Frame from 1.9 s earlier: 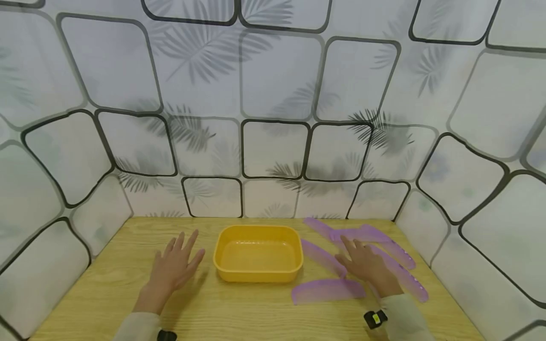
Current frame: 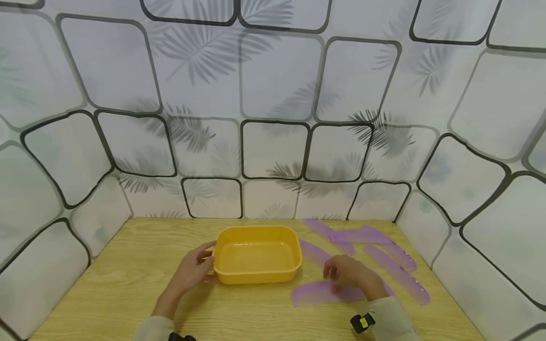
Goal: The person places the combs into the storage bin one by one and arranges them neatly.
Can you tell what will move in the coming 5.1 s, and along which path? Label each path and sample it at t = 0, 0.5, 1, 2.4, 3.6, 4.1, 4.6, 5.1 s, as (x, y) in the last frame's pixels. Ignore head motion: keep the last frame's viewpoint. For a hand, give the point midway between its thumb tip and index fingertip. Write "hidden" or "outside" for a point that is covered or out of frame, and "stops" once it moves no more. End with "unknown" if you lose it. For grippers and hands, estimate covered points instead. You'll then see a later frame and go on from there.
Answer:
translucent purple comb: (328, 292) (328, 291) (327, 291) (330, 289) (338, 274) (340, 268) (335, 259) (325, 256)
right hand: (330, 285) (328, 286) (328, 286) (330, 281) (336, 264) (340, 259) (332, 250) (325, 247)

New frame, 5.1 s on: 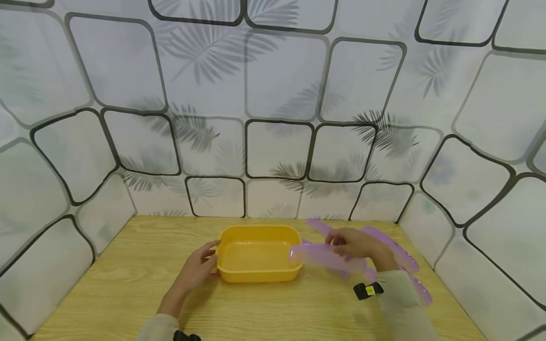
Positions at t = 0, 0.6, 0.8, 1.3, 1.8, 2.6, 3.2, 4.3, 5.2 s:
translucent purple comb: (328, 256) (317, 251) (313, 251) (306, 250) (300, 250) (289, 246) (271, 246) (260, 260) (259, 262)
right hand: (328, 247) (316, 243) (313, 243) (306, 241) (301, 241) (289, 237) (273, 238) (261, 254) (261, 256)

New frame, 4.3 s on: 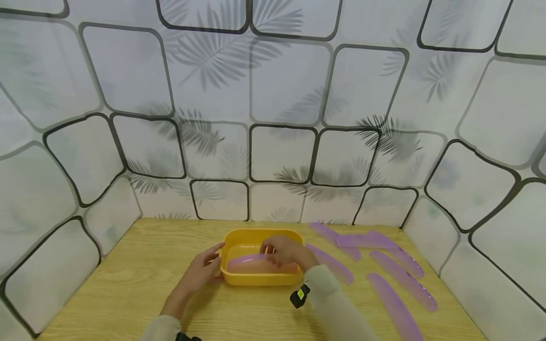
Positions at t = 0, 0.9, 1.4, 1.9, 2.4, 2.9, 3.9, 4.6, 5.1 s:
right hand: (264, 257) (264, 259) (270, 256) (294, 247) (308, 244) (313, 247) (326, 254) stops

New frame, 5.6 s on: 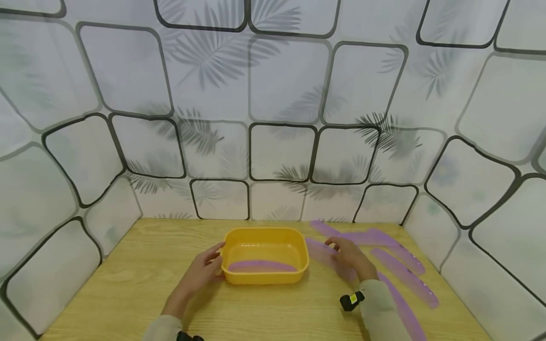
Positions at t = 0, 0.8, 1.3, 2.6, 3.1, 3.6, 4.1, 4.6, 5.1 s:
translucent purple comb: (330, 257) (331, 253) (331, 250) (330, 241) (327, 241) (316, 242) (307, 240) (298, 239) (291, 240)
right hand: (328, 249) (328, 244) (330, 241) (334, 232) (331, 232) (318, 233) (307, 231) (299, 230) (292, 231)

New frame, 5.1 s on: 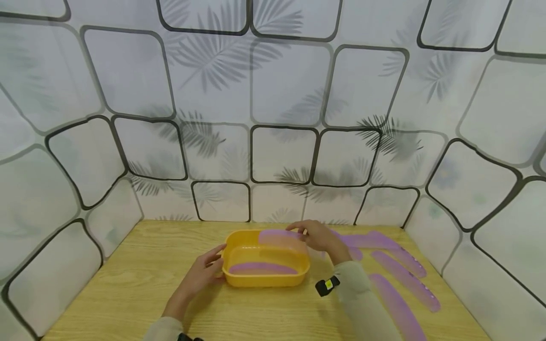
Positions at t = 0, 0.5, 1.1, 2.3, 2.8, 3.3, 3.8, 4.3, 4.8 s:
translucent purple comb: (293, 242) (284, 244) (277, 246) (268, 251) (266, 253) stops
right hand: (293, 233) (285, 236) (277, 237) (267, 241) (268, 244) (269, 247) (270, 245) (283, 246) (307, 249)

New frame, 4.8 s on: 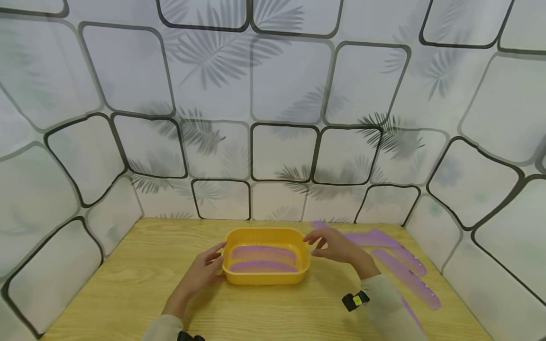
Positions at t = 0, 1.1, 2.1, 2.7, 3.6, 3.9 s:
translucent purple comb: (408, 308) (408, 308) (408, 308) (396, 302) (392, 300) (388, 297)
right hand: (307, 247) (364, 263) (377, 271) (379, 275) (373, 276) (370, 272)

